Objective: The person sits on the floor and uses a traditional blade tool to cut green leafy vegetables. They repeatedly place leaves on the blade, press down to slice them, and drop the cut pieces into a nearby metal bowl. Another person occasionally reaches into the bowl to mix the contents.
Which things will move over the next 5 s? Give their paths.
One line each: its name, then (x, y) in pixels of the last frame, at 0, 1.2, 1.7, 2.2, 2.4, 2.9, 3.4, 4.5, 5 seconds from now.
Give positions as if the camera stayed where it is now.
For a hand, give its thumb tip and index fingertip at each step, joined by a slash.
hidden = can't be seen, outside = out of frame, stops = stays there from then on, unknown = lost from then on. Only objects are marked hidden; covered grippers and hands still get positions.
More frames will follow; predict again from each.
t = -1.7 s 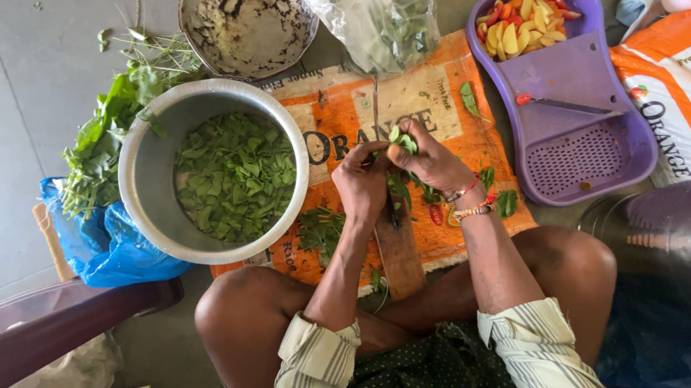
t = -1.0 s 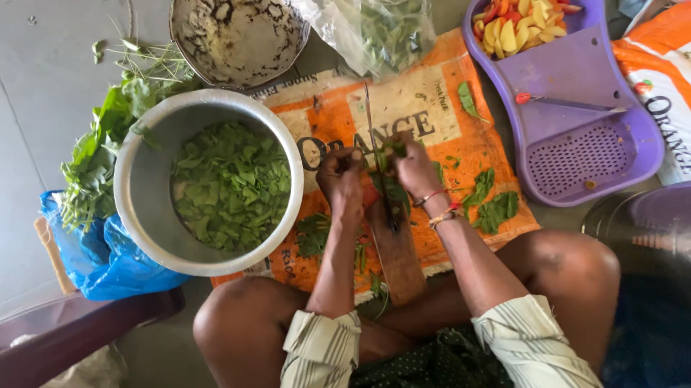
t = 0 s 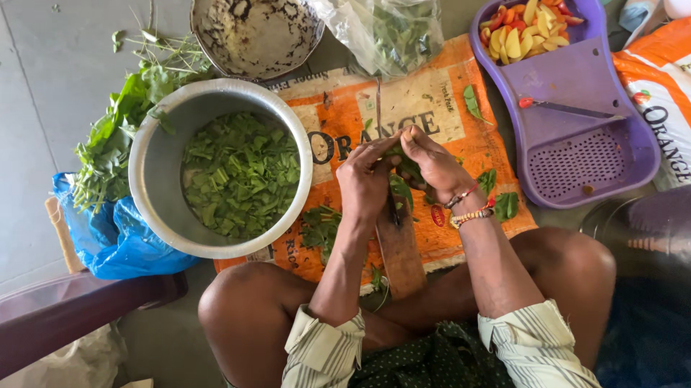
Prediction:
handful of green leaves: (402, 160) (418, 136) (416, 140) (392, 162) (395, 158) (380, 135) (392, 126) hidden hidden
bunch of leafy green sprigs: (505, 204) (505, 204) (505, 204) (505, 204) (505, 204) (505, 204) (505, 204) (482, 221) (485, 227)
left hand: (391, 158)/(393, 136) (340, 151)/(336, 138) (265, 157)/(257, 145) (397, 169)/(390, 137) (384, 157)/(382, 138) (377, 146)/(370, 135) (324, 154)/(319, 142) (397, 198)/(395, 185) (460, 234)/(454, 214)
right hand: (399, 138)/(392, 142) (423, 130)/(422, 125) (422, 131)/(420, 128) (398, 144)/(394, 145) (397, 147)/(387, 145) (387, 137)/(388, 131) (399, 129)/(393, 131) (499, 195)/(504, 188) (498, 203)/(494, 196)

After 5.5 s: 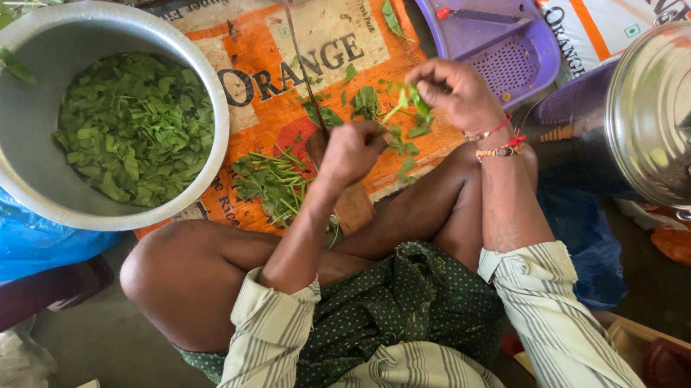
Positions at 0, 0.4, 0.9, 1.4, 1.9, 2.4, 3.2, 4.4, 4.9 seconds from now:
bunch of leafy green sprigs: (411, 108) (380, 114) (443, 66) (411, 119) (397, 105) (486, 37) (438, 40) (381, 111) (359, 126)
left hand: (390, 138)/(385, 136) (373, 114)/(374, 108) (392, 169)/(392, 166) (375, 168)/(377, 165) (392, 130)/(387, 128) (358, 107)/(367, 93) (353, 79)/(368, 68) (372, 128)/(381, 88) (340, 105)/(337, 94)
right hand: (415, 91)/(409, 88) (388, 112)/(383, 112) (456, 61)/(450, 44) (421, 126)/(418, 117) (393, 120)/(402, 117) (455, 45)/(457, 44) (407, 60)/(404, 57) (375, 127)/(359, 119) (349, 107)/(335, 115)

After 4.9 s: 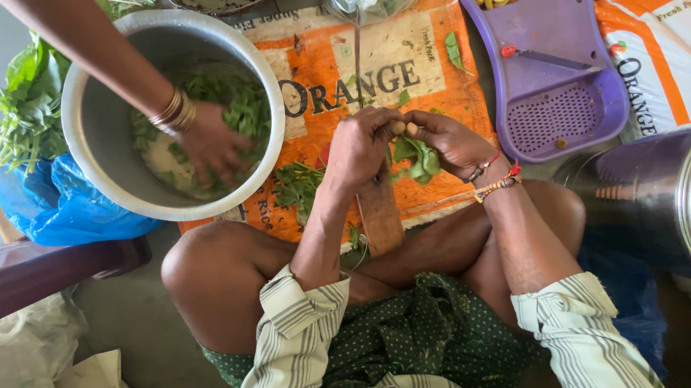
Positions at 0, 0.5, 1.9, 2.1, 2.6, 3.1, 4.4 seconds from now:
bunch of leafy green sprigs: (417, 154) (395, 142) (395, 99) (409, 111) (394, 146) (376, 81) (364, 82)
left hand: (401, 126)/(401, 114) (385, 132)/(385, 124) (336, 114)/(343, 111) (334, 167)/(340, 154) (373, 129)/(376, 109) (358, 83)/(354, 72) (355, 94)/(351, 80)
right hand: (410, 128)/(394, 133) (391, 152)/(385, 147) (383, 84)/(388, 89) (400, 95)/(400, 102) (380, 116)/(375, 135) (372, 76)/(373, 72) (369, 88)/(372, 78)

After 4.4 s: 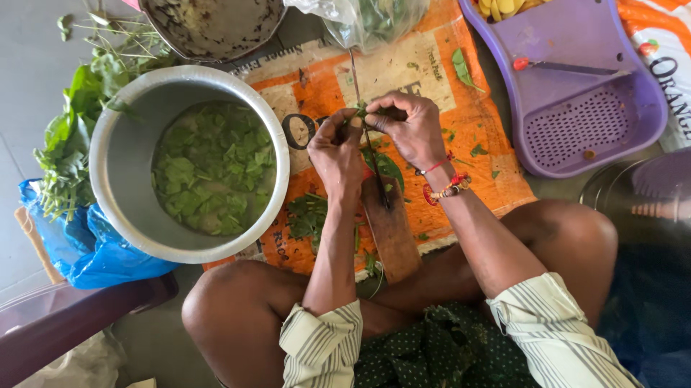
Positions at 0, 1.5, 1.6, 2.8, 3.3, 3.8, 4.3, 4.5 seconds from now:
bunch of leafy green sprigs: (364, 113) (362, 122) (362, 121) (335, 124) hidden hidden hidden hidden
single oval green leaf: (462, 69) (462, 69) (462, 69) (462, 69) (462, 69) (462, 69) (409, 101) (390, 112)
left hand: (357, 125)/(352, 111) (353, 130)/(350, 122) (357, 130)/(353, 121) (311, 128)/(311, 121) (197, 154)/(193, 132) (254, 143)/(248, 131) (391, 198)/(396, 173) (373, 206)/(371, 189)
right hand: (369, 119)/(370, 110) (368, 135)/(369, 118) (369, 132)/(370, 117) (355, 114)/(353, 105) (365, 97)/(361, 83) (478, 78)/(479, 80) (409, 189)/(410, 187) (379, 195)/(385, 190)

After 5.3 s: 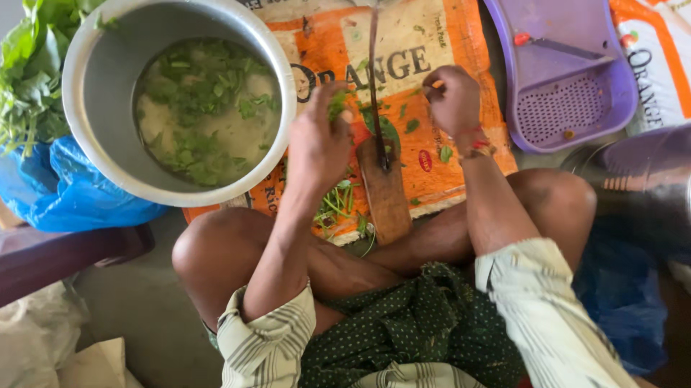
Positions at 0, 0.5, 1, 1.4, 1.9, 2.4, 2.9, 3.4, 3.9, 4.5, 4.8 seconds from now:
single oval green leaf: (338, 105) (359, 108) (386, 114) (402, 128) (366, 92) (363, 103) (381, 124) (369, 114) hidden hidden hidden
left hand: (345, 112)/(342, 86) (363, 118)/(364, 97) (397, 120)/(395, 110) (404, 134)/(402, 133) (377, 93)/(380, 99) (374, 105)/(379, 103) (391, 122)/(389, 117) (382, 112)/(385, 103) (359, 104)/(363, 98) (193, 85)/(183, 75) (223, 78)/(218, 63)
right hand: (427, 89)/(425, 85) (442, 88)/(440, 82) (398, 124)/(400, 119) (412, 124)/(412, 113) (485, 116)/(482, 118) (461, 149)/(464, 145) (401, 137)/(406, 128) (394, 123)/(377, 116) (381, 106)/(377, 104) (270, 74)/(281, 60) (356, 157)/(360, 145)

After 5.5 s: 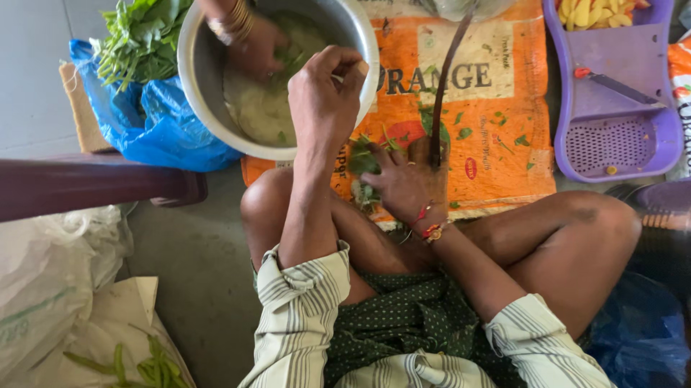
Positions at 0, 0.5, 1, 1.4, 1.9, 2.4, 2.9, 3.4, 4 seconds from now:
long-stemmed crumpled green leaf: (364, 158) (427, 133) (533, 102) (539, 99) (547, 111) (553, 135) (543, 135) (525, 197) (513, 155)
left hand: (360, 66)/(357, 56) (413, 120)/(410, 113) (469, 113)/(468, 109) (470, 107)/(471, 115) (476, 114)/(476, 126) (489, 135)/(489, 131) (489, 141)/(490, 128) (491, 163)/(498, 154) (472, 134)/(476, 122)
right hand: (378, 185)/(363, 181) (434, 143)/(443, 133) (571, 130)/(579, 120) (585, 135)/(576, 113) (589, 137)/(572, 103) (561, 145)/(577, 136) (565, 152)/(580, 155) (526, 154)/(513, 138) (515, 153)/(519, 143)

